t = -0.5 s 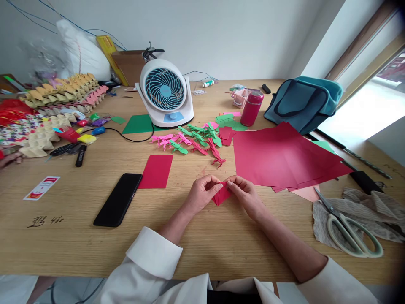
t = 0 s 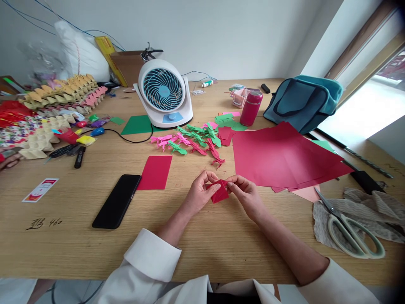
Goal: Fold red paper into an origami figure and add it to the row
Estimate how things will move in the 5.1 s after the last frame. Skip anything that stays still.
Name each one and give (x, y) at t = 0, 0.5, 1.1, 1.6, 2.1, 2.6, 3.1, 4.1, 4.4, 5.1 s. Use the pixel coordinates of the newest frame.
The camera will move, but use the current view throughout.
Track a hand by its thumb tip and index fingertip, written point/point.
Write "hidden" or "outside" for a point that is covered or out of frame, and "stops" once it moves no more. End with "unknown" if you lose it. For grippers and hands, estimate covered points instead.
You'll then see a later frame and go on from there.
small folded red paper: (220, 192) (217, 192) (220, 188) (219, 185) (216, 182) (215, 184) (215, 184) (214, 185) (213, 187) (214, 189)
left hand: (221, 184)/(217, 182) (221, 183)/(220, 183) (232, 201)/(227, 174) (220, 187)/(224, 184) (215, 181)/(215, 181) (219, 184)/(219, 186) (216, 182)/(216, 182) (219, 185)/(219, 185) (220, 186)/(220, 187) (220, 185)/(220, 188)
right hand: (227, 183)/(226, 186) (224, 185)/(226, 188) (228, 182)/(229, 188) (227, 183)/(229, 188) (224, 186)/(227, 190) (225, 186)/(224, 188) (227, 182)/(226, 185) (228, 191)/(223, 192) (226, 193)/(222, 193) (225, 193)/(220, 190)

